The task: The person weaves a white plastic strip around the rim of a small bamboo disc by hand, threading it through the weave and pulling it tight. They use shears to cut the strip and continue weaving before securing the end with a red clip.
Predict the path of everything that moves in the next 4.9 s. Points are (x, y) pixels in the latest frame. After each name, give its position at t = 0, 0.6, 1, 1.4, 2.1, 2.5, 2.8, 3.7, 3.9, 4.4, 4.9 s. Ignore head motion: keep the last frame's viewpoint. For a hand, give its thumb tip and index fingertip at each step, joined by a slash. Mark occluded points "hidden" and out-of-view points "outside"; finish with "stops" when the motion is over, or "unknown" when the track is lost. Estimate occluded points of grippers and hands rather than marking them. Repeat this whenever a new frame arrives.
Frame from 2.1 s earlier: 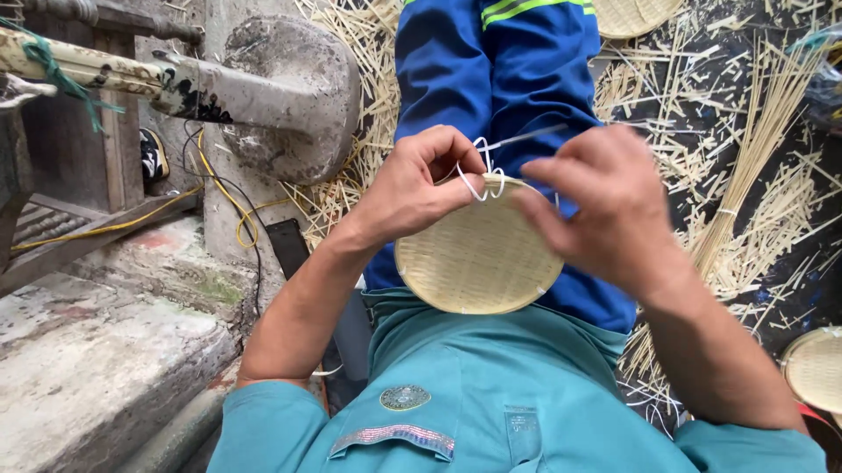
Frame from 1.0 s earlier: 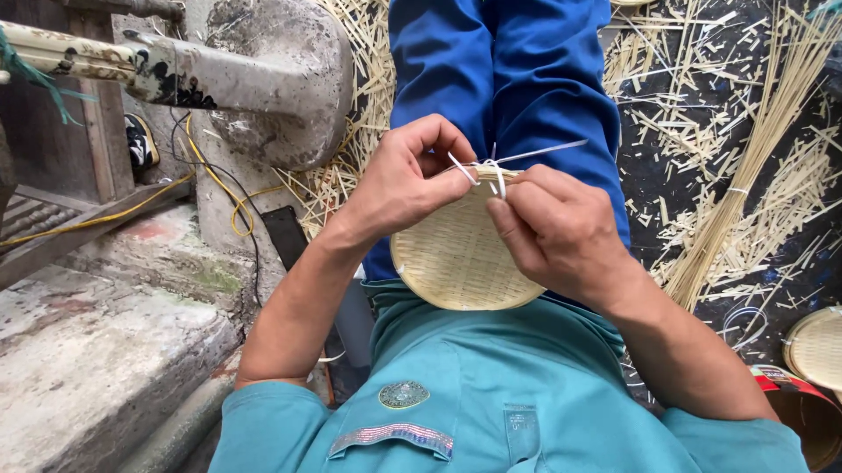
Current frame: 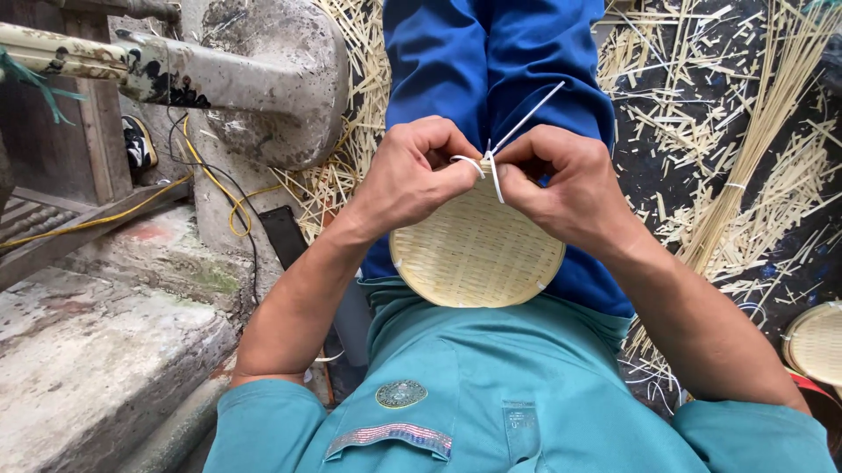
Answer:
round woven bamboo disc with white ties: (478, 236) (486, 233) (486, 230) (499, 235) (487, 235) (488, 234) (487, 226) (522, 244) (529, 250) (519, 239) (505, 253)
short white plastic strip: (492, 164) (502, 155) (502, 150) (507, 113) (506, 126) (501, 161) (482, 201) (554, 147) (560, 96) (689, 138) (612, 133)
left hand: (473, 170)/(476, 164) (468, 169)/(487, 146) (464, 171)/(484, 146) (479, 171)/(491, 153) (474, 175)/(496, 149) (476, 181)/(501, 146) (485, 182)/(502, 143) (525, 203)/(516, 162) (539, 206)/(538, 164) (496, 191)/(517, 174) (488, 200)/(513, 189)
right hand: (499, 171)/(499, 165) (500, 156)/(504, 155) (516, 174)/(507, 155) (499, 139)/(517, 137) (493, 195)/(493, 177) (491, 212)/(500, 203) (486, 262)/(493, 240) (540, 162)/(528, 165) (547, 177)/(538, 190) (811, 146)/(782, 152) (509, 185)/(501, 182)

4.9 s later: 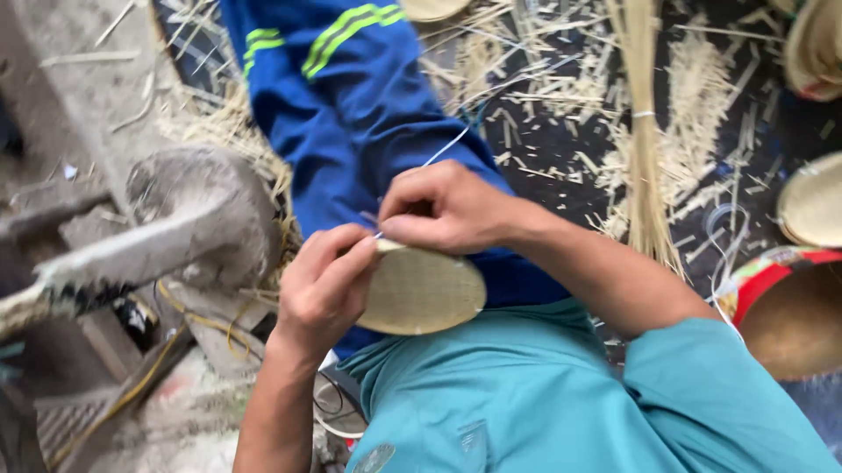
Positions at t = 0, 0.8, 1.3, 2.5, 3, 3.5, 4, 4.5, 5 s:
round woven bamboo disc with white ties: (413, 288) (386, 256) (348, 214) (211, 278) (200, 287) (241, 152) (341, 136) (354, 156) (349, 165)
short white plastic strip: (447, 145) (388, 162) (348, 131) (274, 119) (280, 121) (290, 140) (297, 151) (364, 189) (369, 209)
large grey-handled shears: hidden (578, 300) hidden (477, 167) (479, 187) (510, 221) (512, 216) (574, 239) (564, 253)
left hand: (375, 252)/(377, 240) (283, 230)/(286, 221) (257, 193)/(262, 185) (359, 219)/(285, 161) (383, 223)/(298, 157) (262, 185)/(257, 172) (339, 190)/(331, 169) (434, 220)/(423, 198) (439, 224)/(425, 209)
right hand: (391, 227)/(386, 227) (564, 256)/(583, 251) (587, 270)/(601, 272) (505, 209)/(534, 136) (518, 210)/(538, 140) (531, 267)/(537, 214) (528, 256)/(552, 211) (611, 274)/(600, 271) (612, 270)/(604, 290)

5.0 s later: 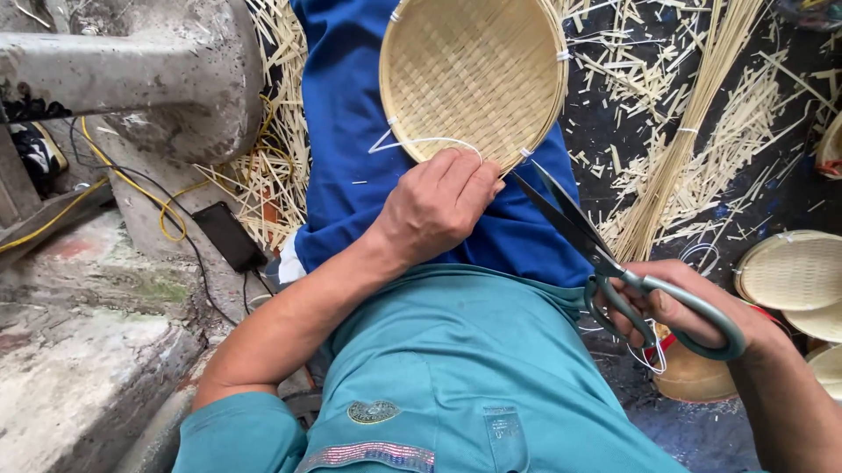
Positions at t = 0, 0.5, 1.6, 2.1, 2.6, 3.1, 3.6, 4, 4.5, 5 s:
round woven bamboo disc with white ties: (474, 76) (468, 76) (589, 89) (714, 147) outside hidden hidden hidden hidden hidden
short white plastic strip: (424, 141) (420, 141) (436, 145) (453, 114) (565, 191) (426, 231) hidden hidden hidden hidden
large grey-handled shears: (604, 263) (597, 266) (585, 183) (631, 187) stops
long white plastic strip: (730, 327) (730, 327) (730, 327) (730, 327) (730, 327) (730, 327) (730, 327) (730, 327) (749, 269) (733, 266)
left hand: (498, 188)/(492, 166) (495, 191)/(489, 169) (483, 195)/(486, 184) (480, 167)/(496, 148) (523, 250)/(562, 245) (221, 220)/(211, 190) (306, 95)/(279, 47) (391, 99)/(384, 61) (391, 110)/(382, 77) (389, 112)/(381, 84)
right hand: (661, 299)/(618, 310) (654, 298)/(615, 316) (578, 194)/(590, 189) (700, 196)/(685, 188) (561, 238)/(619, 180) (504, 225)/(517, 215) (657, 273)/(655, 271) (649, 266)/(666, 267) (662, 263)/(664, 269) (642, 262)/(649, 268)

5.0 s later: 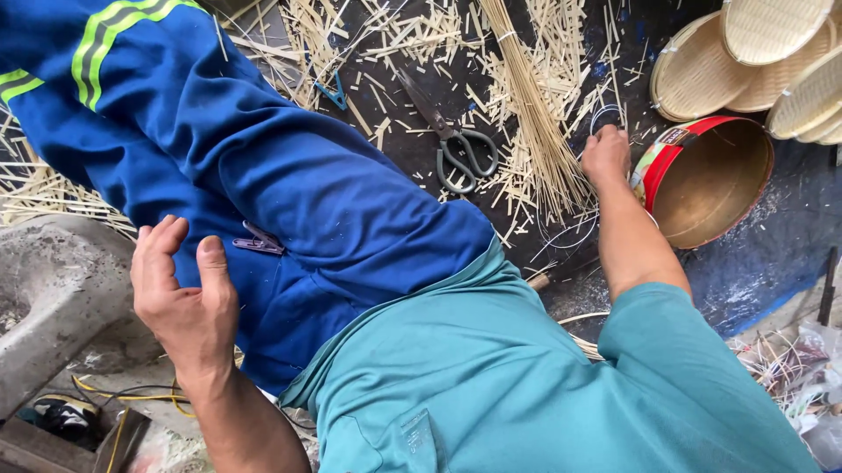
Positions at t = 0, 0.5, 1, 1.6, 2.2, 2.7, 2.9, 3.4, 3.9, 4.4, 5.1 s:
long white plastic strip: (606, 118) (638, 142) (626, 143) (675, 203) (498, 107) (307, 151) (264, 173) outside outside outside outside
left hand: (211, 242)/(185, 230) (207, 239)/(184, 227) (205, 238)/(185, 225) (238, 210)/(221, 192) (369, 154)/(363, 152) outside outside (285, 259)/(269, 257) (299, 266)/(248, 253) (315, 237)/(303, 227) (337, 231)/(335, 230)
right hand: (592, 137)/(602, 136) (632, 128)/(638, 129) (633, 128)/(636, 130) outside (526, 64)/(523, 72) (553, 26)/(551, 36) (544, 19)/(539, 32) (369, 153)/(371, 146) (325, 218)/(325, 218) (414, 167)/(400, 159) (376, 161)/(370, 151)

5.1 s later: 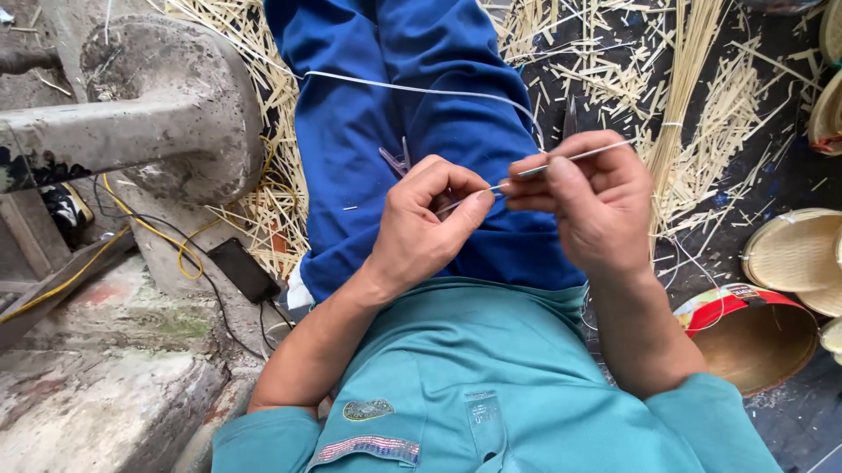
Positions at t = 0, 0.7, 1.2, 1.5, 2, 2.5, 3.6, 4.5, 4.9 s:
long white plastic strip: (434, 91) (426, 92) (426, 92) (421, 93) (297, 165) (251, 14) (279, 165) (263, 163) outside
round woven bamboo disc with clipped rim: hidden hidden hidden hidden outside outside (425, 275) (411, 287) (399, 287)
small red clip: hidden hidden hidden hidden hidden hidden (388, 233) (374, 239) (365, 244)
left hand: (485, 197)/(482, 195) (476, 195)/(475, 194) (480, 201)/(477, 196) (473, 198)/(470, 196) (16, 112)/(26, 85) (247, 71)/(260, 58) (380, 217)/(412, 188) (421, 195)/(427, 190) (415, 190)/(415, 177)
right hand: (562, 162)/(561, 150) (535, 167)/(532, 159) (519, 182)/(514, 177) (500, 180)/(494, 178) outside outside (470, 165)/(462, 159) (417, 149)/(388, 130) (608, 3)/(608, 21)

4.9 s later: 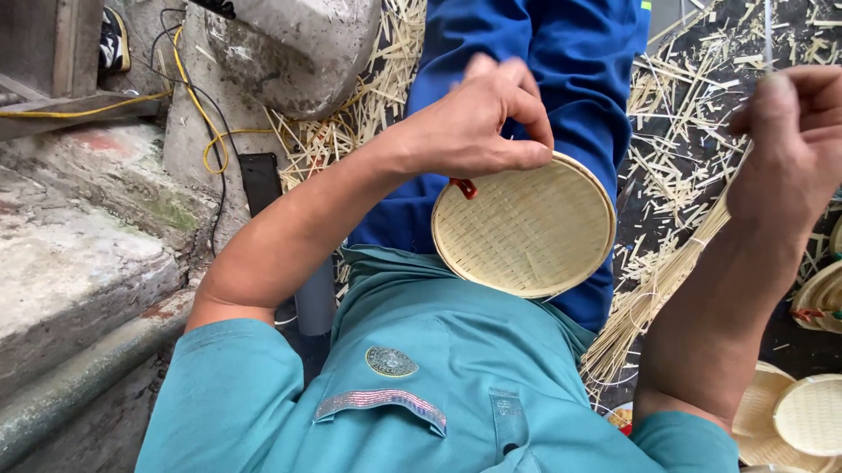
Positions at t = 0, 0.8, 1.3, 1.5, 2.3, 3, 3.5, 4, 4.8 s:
long white plastic strip: (768, 46) (633, 88) (591, 56) (598, 54) (551, 60) (489, 91) (550, 116) (634, 150) (736, 183)
round woven bamboo disc with clipped rim: (524, 223) (520, 221) (523, 222) (522, 223) (519, 228) (509, 214) (493, 98) (505, 99) (593, 195)
small red clip: (463, 188) (463, 178) (463, 181) (462, 184) (460, 188) (447, 192) (397, 94) (409, 101) hidden
left hand: (545, 159)/(545, 150) (532, 152)/(529, 152) (530, 154)/(531, 154) (528, 155)/(531, 154) (526, 159)/(524, 139) (505, 148)/(515, 134) (431, 23)/(432, 5) (455, 25)/outside (582, 199)/(618, 159)
right hand: (750, 97)/(744, 110) (632, 84)/(628, 93) (579, 61)/(582, 72) (582, 61)/(584, 73) (537, 102)/(535, 112) (511, 220)/(529, 224) unknown

